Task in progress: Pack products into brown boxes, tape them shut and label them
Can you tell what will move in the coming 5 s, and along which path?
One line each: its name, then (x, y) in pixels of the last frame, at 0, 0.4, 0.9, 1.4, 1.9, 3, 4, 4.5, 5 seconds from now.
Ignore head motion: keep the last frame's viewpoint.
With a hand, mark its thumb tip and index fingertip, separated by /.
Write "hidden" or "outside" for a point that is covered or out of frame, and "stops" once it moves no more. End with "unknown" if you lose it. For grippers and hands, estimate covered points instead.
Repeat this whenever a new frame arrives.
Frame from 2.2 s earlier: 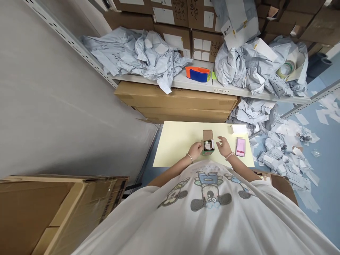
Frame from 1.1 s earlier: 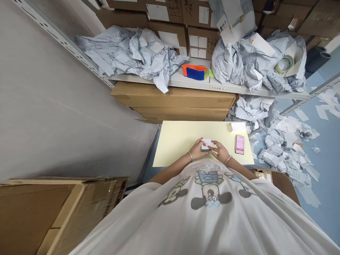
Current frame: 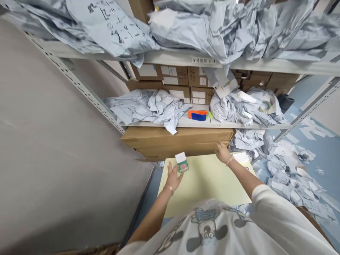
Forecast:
orange and blue tape dispenser: (198, 115) (197, 115) (221, 148) (234, 175) (239, 177) stops
left hand: (185, 173)/(180, 167) (171, 208)/(172, 210) (184, 195)/(187, 196) (205, 195)/(204, 199) (180, 239)/(184, 246) unknown
right hand: (216, 151)/(213, 142) (202, 118)/(201, 114) (220, 157)/(221, 155) (232, 184)/(232, 183) (214, 173)/(213, 169) unknown

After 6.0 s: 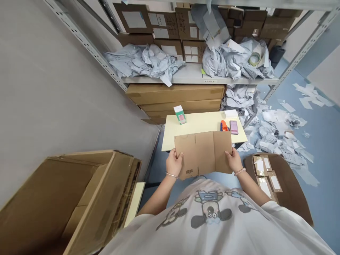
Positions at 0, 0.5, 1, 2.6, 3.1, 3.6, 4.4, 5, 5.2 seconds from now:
brown cardboard shipping box: (203, 154) (193, 126) (192, 128) hidden (196, 128) stops
left hand: (182, 152)/(180, 150) (175, 125)/(174, 128) (179, 126)/(174, 128) unknown
right hand: (225, 151)/(226, 151) (214, 128)/(211, 127) (215, 125)/(208, 127) unknown

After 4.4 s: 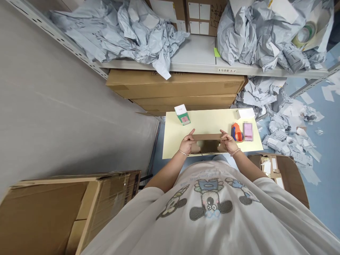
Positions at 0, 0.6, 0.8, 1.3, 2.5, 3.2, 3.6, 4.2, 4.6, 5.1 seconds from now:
orange and blue tape dispenser: (236, 132) (236, 132) (236, 132) (236, 132) (236, 129) (219, 132) (210, 133) (210, 133) (208, 133) (207, 134)
left hand: (196, 141)/(191, 140) (195, 154)/(197, 142) (197, 153)/(197, 142) (198, 143)/(196, 141) (197, 140)/(197, 141) (202, 135)/(202, 136) unknown
right hand: (220, 140)/(222, 138) (225, 156)/(219, 140) (222, 152)/(219, 139) (220, 145)/(219, 140) (232, 133)/(234, 133) (223, 120)/(228, 130) (212, 122)/(224, 129) (211, 122)/(222, 129) stops

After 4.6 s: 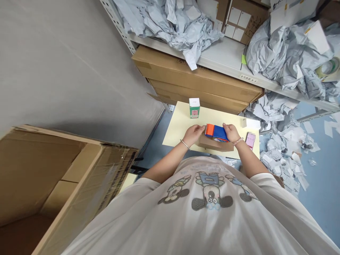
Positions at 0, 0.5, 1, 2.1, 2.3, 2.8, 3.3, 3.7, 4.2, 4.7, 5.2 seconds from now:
orange and blue tape dispenser: (216, 132) (215, 132) (215, 133) (252, 137) (253, 135) (272, 131) (263, 130) (239, 106) (227, 131) (225, 132) (224, 132)
brown cardboard shipping box: (215, 143) (215, 143) (215, 143) (215, 143) (215, 143) (215, 143) (220, 135) (221, 135) (220, 138) stops
left hand: (204, 126)/(201, 133) (203, 130)/(201, 134) (203, 129)/(199, 132) (195, 124)/(191, 128) (195, 116)/(195, 119) (209, 136)/(208, 116) (211, 137)/(212, 134) (212, 134)/(211, 132) (212, 134)/(211, 132) (194, 123)/(197, 131) (193, 131)/(192, 126)
right hand: (221, 122)/(229, 131) (220, 123)/(228, 132) (219, 124)/(228, 134) (256, 132)/(263, 141) (259, 130)/(264, 140) (279, 126)/(281, 139) (270, 126)/(266, 135) (248, 103)/(243, 115) (228, 125)/(235, 132) stops

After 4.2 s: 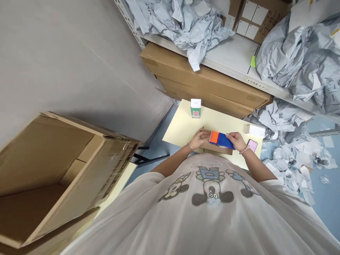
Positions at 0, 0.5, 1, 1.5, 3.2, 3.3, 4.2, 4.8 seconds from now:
orange and blue tape dispenser: (221, 140) (220, 141) (219, 140) (220, 140) (221, 139) (221, 139) (225, 139) (248, 149)
left hand: (209, 138)/(209, 135) (192, 125)/(195, 133) (189, 134)/(189, 128) (185, 135)/(184, 134) unknown
right hand: (224, 134)/(232, 141) (223, 134)/(231, 142) (222, 134)/(231, 142) (223, 134)/(232, 142) (225, 133)/(233, 141) (225, 133)/(233, 142) (225, 134)/(234, 142) (249, 146)/(257, 152)

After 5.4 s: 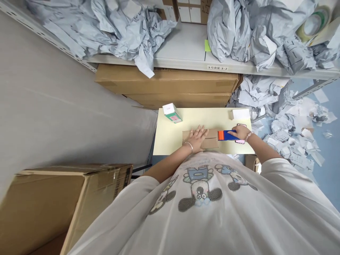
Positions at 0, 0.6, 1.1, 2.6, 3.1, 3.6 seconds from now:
orange and blue tape dispenser: (228, 135) (240, 144) (219, 139) (222, 130) (222, 130) hidden
brown cardboard shipping box: (201, 139) (203, 137) (203, 136) (201, 139) (199, 141) (195, 129)
left hand: (205, 151)/(207, 130) (206, 149)/(211, 131) (205, 150)/(211, 131) (204, 145)/(206, 138) (183, 131)/(187, 135) (170, 126)/(176, 128)
right hand: (227, 132)/(234, 135) (240, 140)/(244, 145) (220, 136)/(222, 137) (211, 134)/(217, 127) unknown

